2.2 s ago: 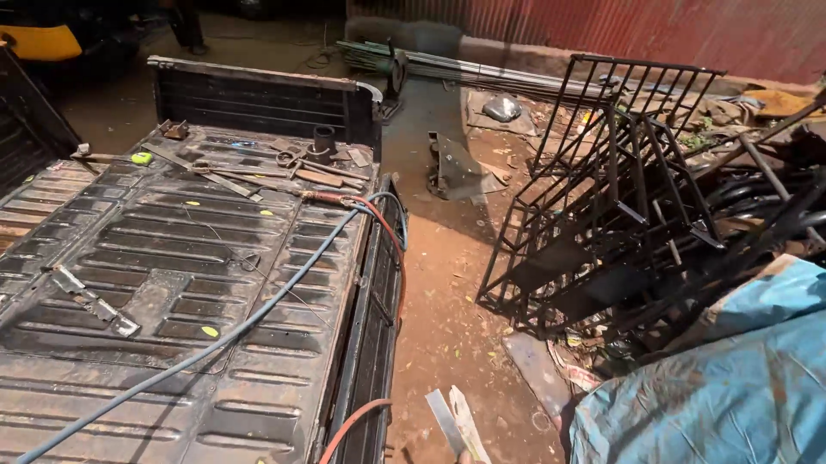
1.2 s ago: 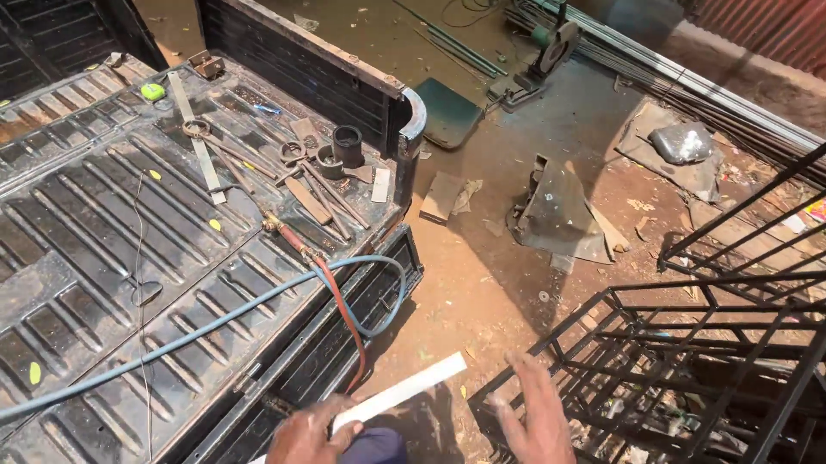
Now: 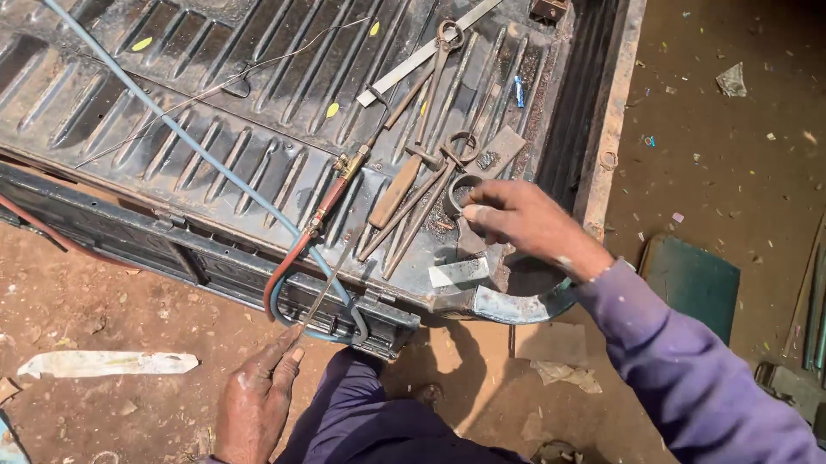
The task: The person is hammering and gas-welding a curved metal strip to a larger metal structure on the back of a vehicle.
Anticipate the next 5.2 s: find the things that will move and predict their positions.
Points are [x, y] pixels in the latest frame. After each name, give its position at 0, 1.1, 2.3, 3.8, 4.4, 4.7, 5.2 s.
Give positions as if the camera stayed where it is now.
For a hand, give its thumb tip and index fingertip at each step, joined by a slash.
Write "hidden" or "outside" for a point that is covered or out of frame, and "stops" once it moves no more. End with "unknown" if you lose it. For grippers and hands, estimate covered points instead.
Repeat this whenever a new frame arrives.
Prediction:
thin metal strip: [299, 330] [368, 265] [467, 287] [458, 280] [451, 272] [475, 247] [468, 107]
wooden-handled hammer: [398, 187] [466, 124] [596, 216] [587, 248] [615, 202] [691, 128] [715, 202]
left hand: [298, 352]/[292, 334] [361, 286]/[366, 256] [460, 298]/[469, 285] [453, 284]/[469, 282] [442, 279]/[454, 269] [470, 257]/[476, 236] [522, 155]/[513, 152]
right hand: [469, 220]/[465, 213] [473, 130]/[488, 107] [661, 243]/[641, 196] [640, 264]/[615, 222] [667, 227]/[650, 193] [718, 197]/[728, 140] [708, 265]/[761, 218]

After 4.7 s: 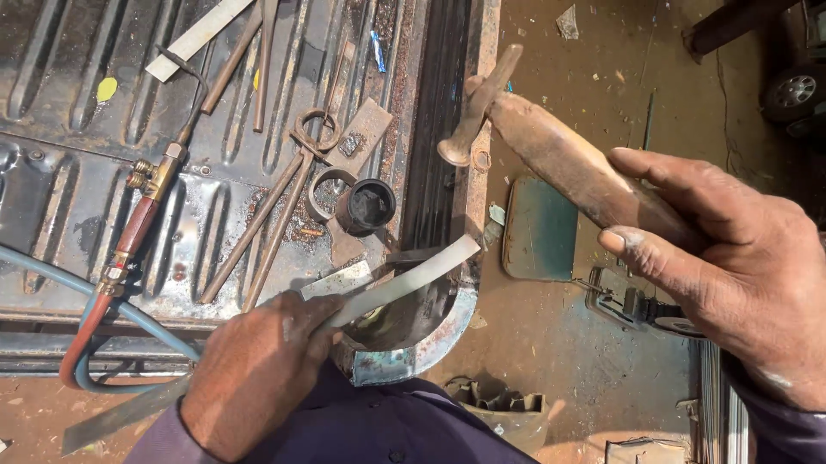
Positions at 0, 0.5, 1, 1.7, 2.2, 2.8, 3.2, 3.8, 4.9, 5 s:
thin metal strip: [338, 316] [290, 135] [357, 55] [345, 40] [379, 11] [293, 111] [295, 118] [319, 109] [368, 136] [374, 145]
wooden-handled hammer: [568, 161] [597, 233] [570, 241] [545, 256] [601, 256] [596, 241] [540, 241] [540, 239] [552, 233] [567, 231]
left hand: [333, 334]/[338, 298] [379, 193]/[367, 187] [418, 165]/[408, 152] [415, 142]/[395, 129] [441, 48]/[428, 50] [360, 133]/[357, 145] [360, 142]/[359, 157] [379, 133]/[377, 159] [415, 159]/[411, 178] [415, 159]/[411, 178]
right hand: [602, 259]/[607, 183] [587, 311]/[633, 258] [556, 306]/[593, 258] [550, 315]/[576, 265] [583, 318]/[613, 283] [562, 303]/[604, 260] [541, 293]/[567, 241] [541, 298]/[569, 248] [544, 303]/[571, 257] [545, 304]/[575, 258]

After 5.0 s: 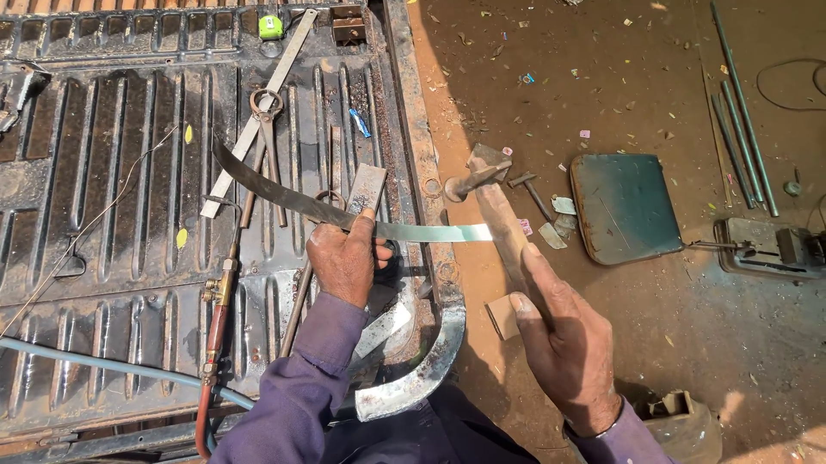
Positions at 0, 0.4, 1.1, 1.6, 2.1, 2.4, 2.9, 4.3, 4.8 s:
thin metal strip: [330, 215] [346, 213] [370, 221] [362, 221] [365, 236] [377, 231] [407, 233] [390, 155] [391, 157]
wooden-handled hammer: [503, 229] [477, 251] [479, 262] [530, 225] [489, 249] [495, 228] [480, 257] [519, 232] [504, 259]
left hand: [368, 213]/[375, 228] [376, 208]/[384, 224] [397, 217]/[406, 239] [380, 214]/[394, 246] [383, 226]/[398, 246] [391, 221]/[405, 244] [403, 223]/[401, 247] [383, 200]/[367, 192] [384, 191]/[367, 182]
right hand: [511, 305]/[517, 253] [509, 309]/[510, 254] [509, 321]/[510, 269] [522, 309]/[535, 261] [512, 313]/[516, 260] [511, 306]/[518, 255] [506, 309]/[509, 254] [530, 309]/[535, 255] [529, 319]/[533, 267]

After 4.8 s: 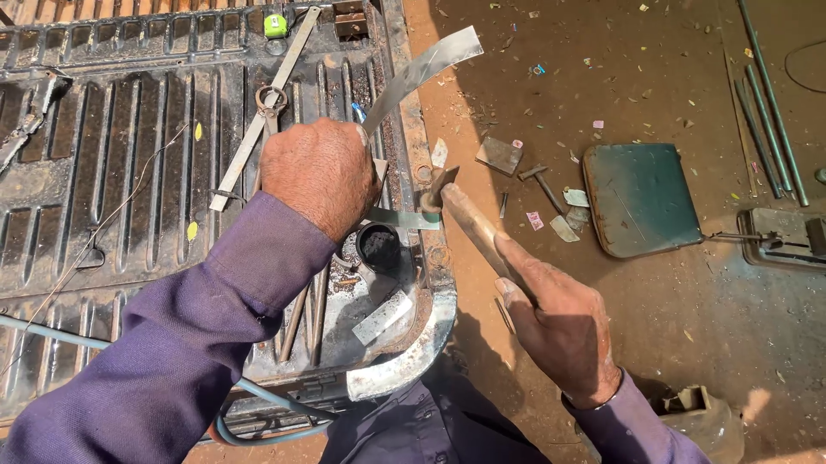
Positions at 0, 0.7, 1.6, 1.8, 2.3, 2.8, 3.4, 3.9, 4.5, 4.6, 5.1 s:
thin metal strip: [366, 134] [309, 238] [298, 361] [295, 357] [295, 358] [302, 353] [316, 350] [321, 345] stops
wooden-handled hammer: [478, 232] [482, 246] [458, 245] [460, 248] [407, 279] [410, 284] [413, 288] [398, 267] [412, 278] [400, 272] [406, 271]
left hand: [360, 167]/[344, 160] [326, 234]/[320, 214] [276, 341]/[296, 342] [281, 344]/[301, 348] [279, 345]/[302, 348] [287, 337]/[314, 345] [299, 326]/[324, 324] [305, 323]/[328, 327] stops
right hand: [504, 290]/[506, 238] [519, 295]/[507, 243] [509, 293]/[493, 233] [517, 295]/[497, 236] [438, 283]/[428, 244] [433, 276]/[424, 248] [437, 280]/[425, 255] [425, 274]/[411, 244] [433, 278]/[429, 252] [427, 279]/[421, 250] [439, 275]/[434, 254]

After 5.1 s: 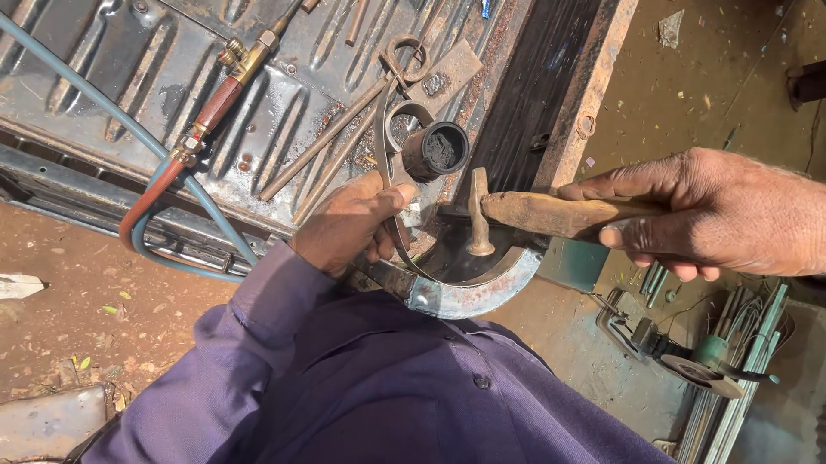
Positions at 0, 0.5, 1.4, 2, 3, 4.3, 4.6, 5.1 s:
thin metal strip: [398, 229] [396, 228] [387, 219] [389, 222] [401, 228] [394, 225] [297, 219] [87, 457]
wooden-handled hammer: [549, 215] [550, 236] [590, 192] [601, 207] [571, 219] [563, 238] [510, 178] [404, 81]
left hand: [403, 190]/[407, 205] [404, 191]/[407, 203] [394, 177]/[393, 198] [388, 193]/[398, 209] [406, 188]/[409, 207] [408, 187]/[409, 204] [286, 180]/[301, 189] outside/[7, 454]
right hand: [610, 249]/[587, 218] [606, 268]/[580, 236] [656, 226]/[632, 183] [662, 246]/[645, 197] [636, 260]/[619, 210] [630, 272]/[608, 218] [564, 211]/[542, 158] [339, 80]/[385, 51]

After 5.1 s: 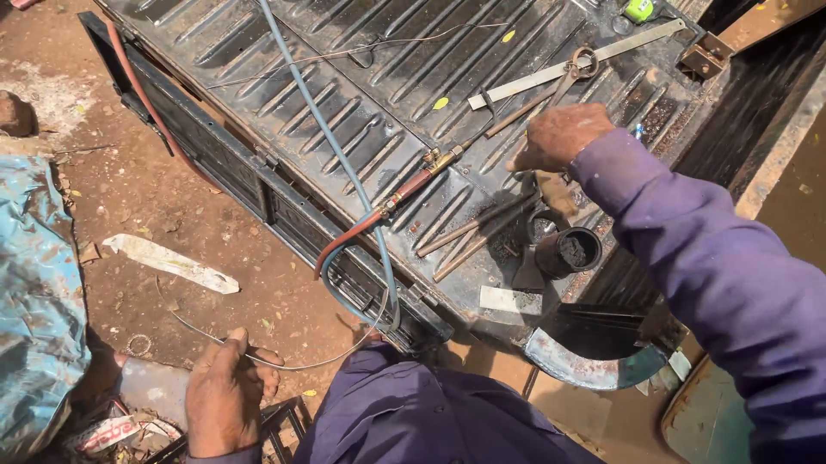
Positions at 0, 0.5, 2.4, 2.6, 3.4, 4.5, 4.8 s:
thin metal strip: [277, 366] [124, 257] hidden hidden [370, 153] [496, 255] [496, 257]
wooden-handled hammer: [552, 184] [514, 156] stops
gas welding torch: [430, 169] [437, 165] [496, 263] [491, 265] [484, 305] [453, 425] [456, 419]
left hand: [238, 332]/[246, 341] [119, 242]/[128, 247] unknown
right hand: [509, 168]/[545, 157] [410, 195]/[420, 187] [469, 243]/[477, 265] [464, 252]/[469, 274] [459, 268]/[474, 292] [435, 393]/[437, 411] [434, 388]/[438, 405]

